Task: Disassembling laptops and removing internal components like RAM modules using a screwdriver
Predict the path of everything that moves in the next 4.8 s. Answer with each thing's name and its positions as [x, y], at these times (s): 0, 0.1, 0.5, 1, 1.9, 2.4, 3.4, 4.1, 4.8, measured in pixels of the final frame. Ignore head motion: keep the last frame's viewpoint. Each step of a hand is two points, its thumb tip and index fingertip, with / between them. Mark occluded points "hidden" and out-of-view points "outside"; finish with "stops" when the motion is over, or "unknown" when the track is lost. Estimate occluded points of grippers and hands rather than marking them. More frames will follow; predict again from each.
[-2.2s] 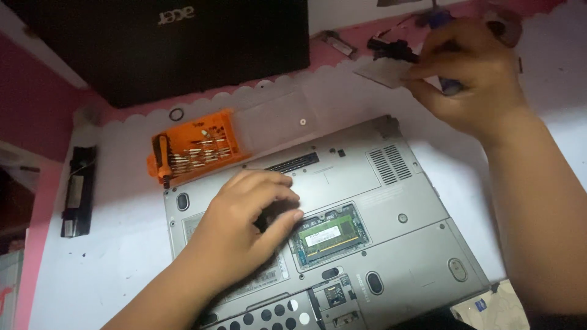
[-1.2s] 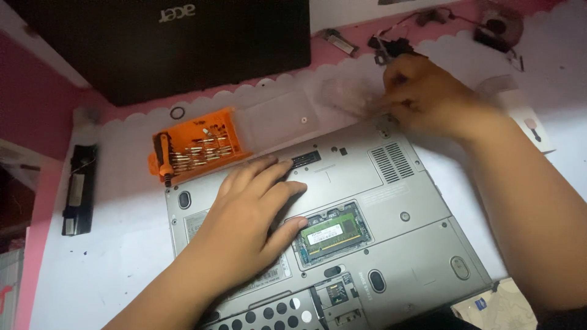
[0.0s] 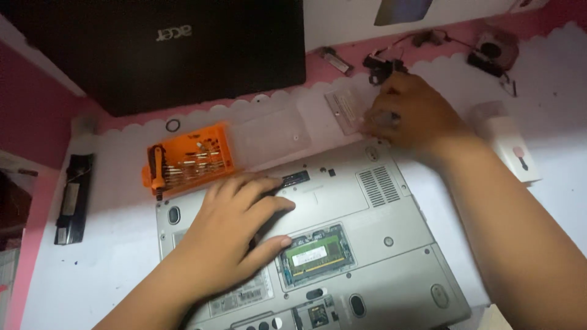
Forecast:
blue-handled screwdriver: [393, 116] [392, 114] [393, 120] [405, 114] [364, 128] stops
laptop cooling fan: [493, 51] [493, 51] [493, 51] [493, 51] [493, 51] [493, 51] [511, 33] outside outside
left hand: [291, 241]/[290, 207] [289, 241]/[291, 205] [286, 235]/[288, 202] [285, 240]/[289, 204] [279, 249]/[285, 213] [282, 243]/[287, 208] [298, 206]/[286, 198] [297, 205]/[286, 196] [302, 208]/[287, 199]
right hand: [362, 131]/[372, 119] [362, 131]/[370, 117] [366, 128]/[366, 122] [400, 116]/[376, 97] [380, 134]/[374, 124] [458, 128]/[488, 110] outside/[558, 21] outside outside

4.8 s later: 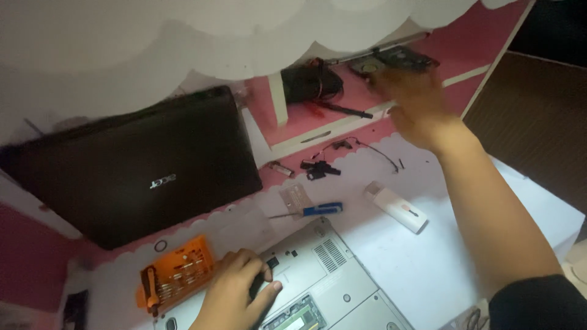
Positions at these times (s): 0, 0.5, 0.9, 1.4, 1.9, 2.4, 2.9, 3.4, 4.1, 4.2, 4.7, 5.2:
black laptop speakers with cable: [319, 169] [319, 169] [317, 161] [358, 167] [407, 59] [368, 63] [380, 61] [373, 63] stops
small silver rectangular component: [282, 170] [282, 170] [282, 170] [282, 170] [282, 170] [282, 170] [282, 170] [282, 170] [344, 181] [358, 161] [434, 54] hidden
right hand: [402, 109]/[377, 78] [316, 189]/[323, 153] [315, 169]/[319, 161] [372, 175]/[360, 164] [430, 68]/[428, 57] [368, 82]/[367, 37] [415, 53]/[412, 50] [349, 167]/[359, 169] [342, 186]/[347, 187] [389, 188]/[390, 186] [449, 57]/[458, 71] [377, 153]/[371, 146]

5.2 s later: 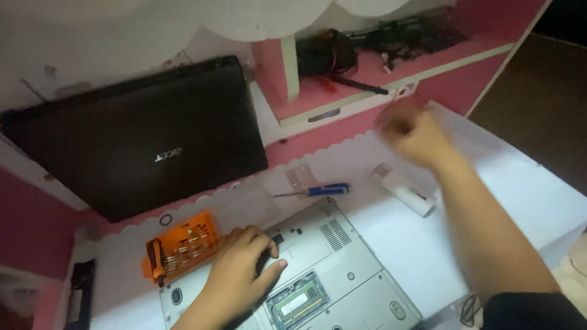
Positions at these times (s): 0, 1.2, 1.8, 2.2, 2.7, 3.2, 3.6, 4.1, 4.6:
white oblong cleaning kit: [404, 190] [329, 149] [302, 146] stops
thin black plastic scraps: [407, 147] [407, 147] [407, 147] [407, 147] [404, 156] hidden hidden hidden [544, 177]
right hand: [386, 132]/[381, 125] [338, 156]/[326, 138] [348, 119]/[345, 116] [429, 128]/[427, 138] [411, 154]/[407, 158] [406, 117]/[381, 115] [393, 132]/[391, 118] [539, 138]/[526, 140] [397, 133]/[398, 120]

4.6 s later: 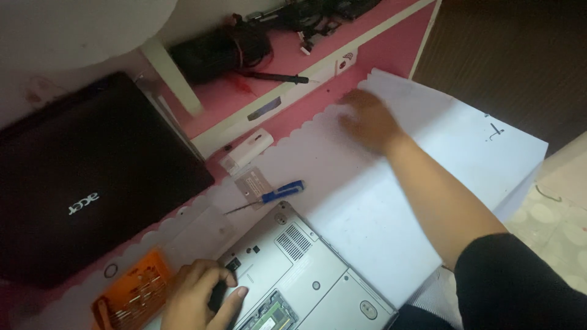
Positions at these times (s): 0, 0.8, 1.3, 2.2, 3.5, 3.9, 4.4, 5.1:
gray memory compartment cover: [254, 186] [254, 186] [254, 186] [254, 186] [250, 191] [252, 184] [312, 164] [387, 154]
blue-handled screwdriver: [273, 195] [273, 195] [273, 195] [273, 195] [273, 195] [274, 202] [301, 175] [301, 175]
right hand: [346, 114]/[344, 100] [388, 110]/[377, 102] [513, 158]/[565, 154] [420, 113]/[417, 95] [247, 201]/[247, 175] [249, 197]/[257, 185] [306, 164]/[322, 155] [378, 150]/[384, 140]

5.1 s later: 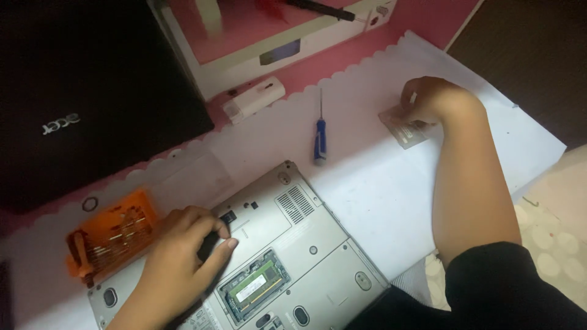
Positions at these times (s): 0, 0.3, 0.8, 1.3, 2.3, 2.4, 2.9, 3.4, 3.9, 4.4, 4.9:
green RAM module: [255, 286] [255, 286] [255, 286] [255, 286] [255, 286] [255, 286] [255, 286] [255, 286] [255, 286] [255, 286] [247, 216]
left hand: [233, 242]/[225, 238] [233, 240]/[224, 236] [237, 272]/[230, 254] [255, 318]/[232, 286] [215, 308]/[216, 301] [212, 309]/[212, 307] [209, 307]/[212, 306] [209, 309]/[212, 305] [221, 312]/[222, 271] [209, 297]/[209, 273] [202, 293]/[205, 237]
right hand: [398, 121]/[405, 112] [360, 125]/[369, 105] [267, 284]/[257, 266] [270, 299]/[262, 268] [276, 268]/[274, 267] [272, 264]/[272, 271] [270, 252]/[270, 264] [273, 253]/[273, 263] [258, 256]/[253, 253] [254, 256]/[253, 254] [260, 207]/[267, 206]

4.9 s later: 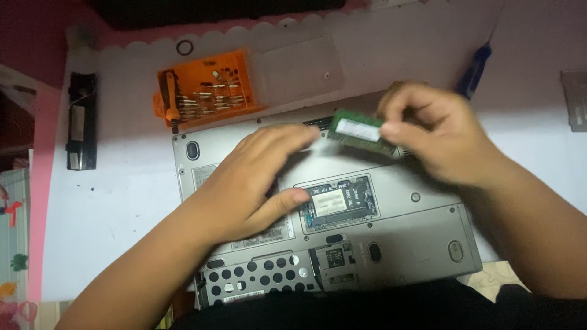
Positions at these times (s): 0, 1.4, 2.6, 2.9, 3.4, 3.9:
blue-handled screwdriver: [479, 61] hidden [503, 69] [458, 103] [477, 109] [464, 199]
green RAM module: [363, 133] outside stops
left hand: [307, 196]/[316, 136] [308, 194]/[319, 167] [226, 249]/[237, 186] [230, 244]/[239, 185] [234, 236]/[239, 185] [328, 196]/[330, 165]
right hand: [386, 128]/[393, 131] [463, 96]/[447, 82] outside/[515, 26] [460, 42]/[460, 62] [551, 29]/[479, 61] [423, 167]/[454, 167]

